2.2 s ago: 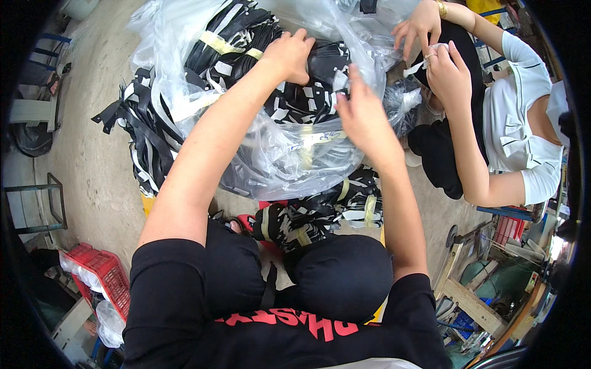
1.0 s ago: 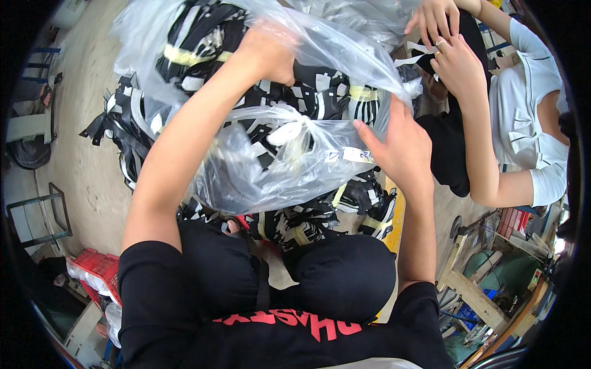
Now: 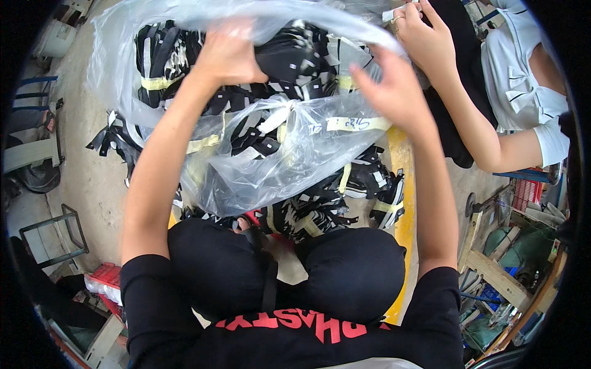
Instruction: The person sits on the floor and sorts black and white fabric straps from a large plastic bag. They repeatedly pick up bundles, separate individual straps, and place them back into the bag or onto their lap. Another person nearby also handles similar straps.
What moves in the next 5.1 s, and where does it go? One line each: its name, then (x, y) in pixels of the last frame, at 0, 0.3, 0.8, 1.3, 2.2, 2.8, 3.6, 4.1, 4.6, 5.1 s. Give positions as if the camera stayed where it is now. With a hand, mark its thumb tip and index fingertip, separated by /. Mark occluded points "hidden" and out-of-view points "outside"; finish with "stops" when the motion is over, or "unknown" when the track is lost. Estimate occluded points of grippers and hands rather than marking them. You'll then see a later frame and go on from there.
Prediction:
large clear plastic bag: (249, 111) (257, 115) (261, 114) (256, 101) (257, 105) (264, 110) (269, 118) (261, 123) (249, 124) (247, 129)
taped bundle of black and white straps: (277, 55) (286, 66) (276, 46) (263, 40) (301, 68) (360, 105) (405, 80) (394, 103) (395, 137) (390, 147)
taped bundle of black straps: (164, 69) (164, 69) (164, 69) (198, 60) (197, 60) (198, 65) (208, 69) (203, 75) stops
left hand: (259, 74)/(261, 17) (254, 84)/(261, 20) (251, 45)/(259, 10) (199, 52)/(199, 17) (208, 64)/(196, 25) (220, 72)/(211, 27) (222, 70)/(222, 35) (252, 113)/(263, 72) (259, 175)/(275, 123) (252, 178)/(275, 131)
right hand: (357, 60)/(358, 41) (364, 31)/(362, 30) (305, 81)/(289, 50) (265, 63)/(245, 18) (308, 88)/(293, 38) (378, 95)/(396, 70) (415, 98)/(435, 67) (412, 122)/(420, 91) (405, 168)/(403, 142) (407, 175)/(399, 155)

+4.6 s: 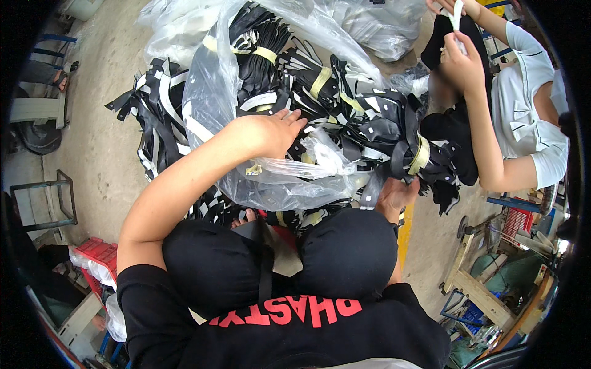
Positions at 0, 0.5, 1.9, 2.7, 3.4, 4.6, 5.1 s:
taped bundle of black and white straps: (406, 149) (401, 159) (390, 144) stops
taped bundle of black and white straps: (319, 83) (319, 83) (319, 83) (319, 83) (319, 83) (310, 90) (296, 92)
taped bundle of black straps: (261, 59) (261, 59) (261, 59) (268, 51) (266, 46) (263, 47) (256, 42)
left hand: (280, 165)/(302, 119) (273, 167)/(299, 127) (242, 133)/(249, 127) (270, 92)/(277, 75) (258, 94)/(270, 77) (252, 96)/(267, 82) (252, 94)/(268, 76)
right hand: (413, 178)/(413, 155) (413, 185)/(407, 167) (291, 117)/(292, 99) (302, 129)/(305, 112) (291, 111)/(297, 110) (265, 118)/(274, 120) (263, 125)/(269, 105)

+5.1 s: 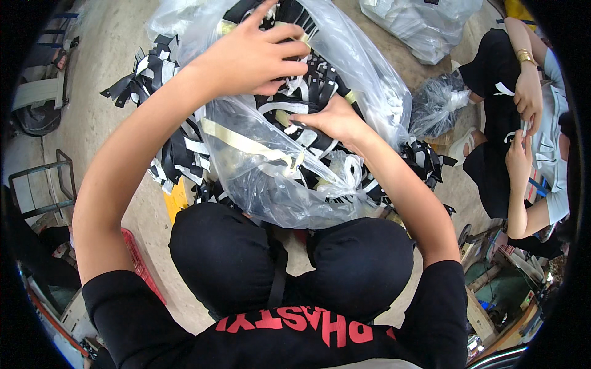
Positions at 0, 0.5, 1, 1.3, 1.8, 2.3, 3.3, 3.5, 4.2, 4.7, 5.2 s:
large clear plastic bag: (300, 120) (300, 121) (321, 152) stops
taped bundle of black and white straps: (331, 90) (408, 84) (424, 124) (430, 134) (390, 104) (387, 110) (383, 106) (383, 108) (381, 111) (373, 115) (370, 117)
taped bundle of black straps: (291, 26) (302, 45) (329, 63) (329, 63) (329, 63) hidden hidden hidden hidden hidden hidden
left hand: (278, 87)/(299, 67) (295, 78)/(309, 63) (449, 119)/(439, 95) (428, 214)/(436, 120) (417, 123)/(365, 71) (391, 68)/(401, 85) (389, 70)/(385, 85) (398, 75)/(388, 96) (394, 80)/(378, 104) (401, 88)/(352, 104) (394, 90)/(375, 107)
right hand: (287, 122)/(294, 96) (391, 116)/(413, 76) (426, 160)/(436, 86) (429, 177)/(444, 100) (424, 163)/(473, 120) (403, 173)/(456, 133) (394, 165)/(444, 127) (406, 156)/(449, 128) (405, 155)/(421, 138) (413, 158)/(428, 140) (417, 160)/(399, 154)

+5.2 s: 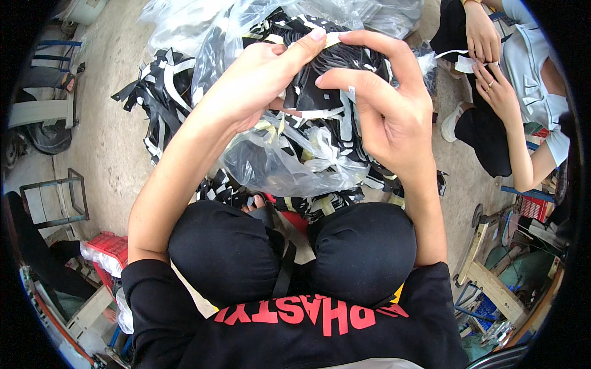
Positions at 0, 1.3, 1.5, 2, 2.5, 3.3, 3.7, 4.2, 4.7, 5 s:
taped bundle of black and white straps: (312, 65) (315, 62) (319, 59) (326, 56) (333, 62) (335, 74) (329, 69) (326, 66) (320, 61) (323, 69)
left hand: (322, 37)/(325, 65) (312, 34)/(317, 61) (311, 33)/(314, 58) (310, 45)/(309, 41) (299, 41)/(311, 45) (297, 46)/(323, 53) (286, 37)/(316, 51) (283, 34)/(313, 42) (286, 33)/(312, 44) (292, 35)/(317, 49)
right hand: (356, 81)/(334, 77) (339, 91)/(332, 68) (337, 95)/(330, 70) (416, 72)/(415, 44) (373, 77)/(370, 37) (381, 72)/(383, 64) (366, 103)/(369, 78) (378, 94)/(377, 69) (360, 81)/(363, 59) (372, 73)/(374, 64)

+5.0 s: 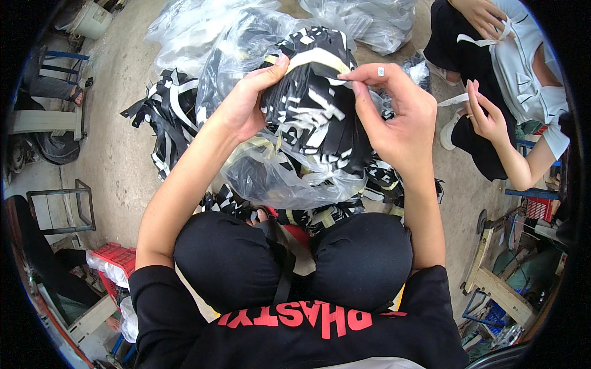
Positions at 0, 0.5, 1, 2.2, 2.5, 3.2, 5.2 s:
taped bundle of black and white straps: (312, 88) (310, 90) (312, 96) (313, 96) (312, 97) (304, 83) (274, 64)
left hand: (283, 57)/(308, 69) (287, 57)/(311, 73) (287, 59)/(313, 77) (284, 59)/(309, 74) (286, 61)/(306, 77) (293, 58)/(305, 75) (323, 75)/(328, 62)
right hand: (356, 88)/(356, 79) (347, 101)/(350, 86) (339, 117)/(345, 90) (336, 119)/(338, 90) (340, 108)/(338, 85) (334, 108)/(343, 82) (384, 116)/(370, 97)

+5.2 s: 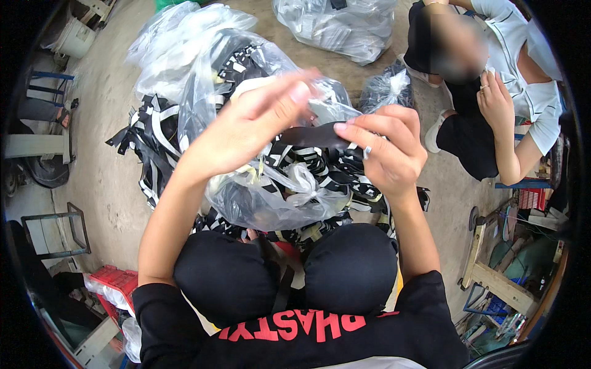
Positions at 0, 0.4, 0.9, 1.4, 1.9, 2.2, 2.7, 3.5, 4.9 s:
taped bundle of black and white straps: (254, 88) (254, 88) (254, 88) (254, 88) (254, 88) (254, 88) (254, 88) (254, 88) (260, 98)
small stack of black straps: (316, 137) (314, 120) (307, 128) (302, 133) (303, 114) (301, 116) (302, 123) (390, 77) hidden
left hand: (298, 97)/(303, 80) (318, 122)/(315, 97) (317, 132)/(315, 107) (314, 131)/(316, 112) (301, 108)/(305, 85) (292, 108)/(294, 90) (294, 112)/(294, 93) (397, 64)/(381, 57) (266, 105)/(233, 91)
right hand: (363, 132)/(347, 116) (354, 126)/(354, 116) (334, 131)/(336, 124) (331, 134)/(335, 127) (341, 118)/(349, 110) (341, 118)/(341, 105) (333, 128)/(337, 120) (369, 180)/(376, 182) (323, 119)/(328, 114)

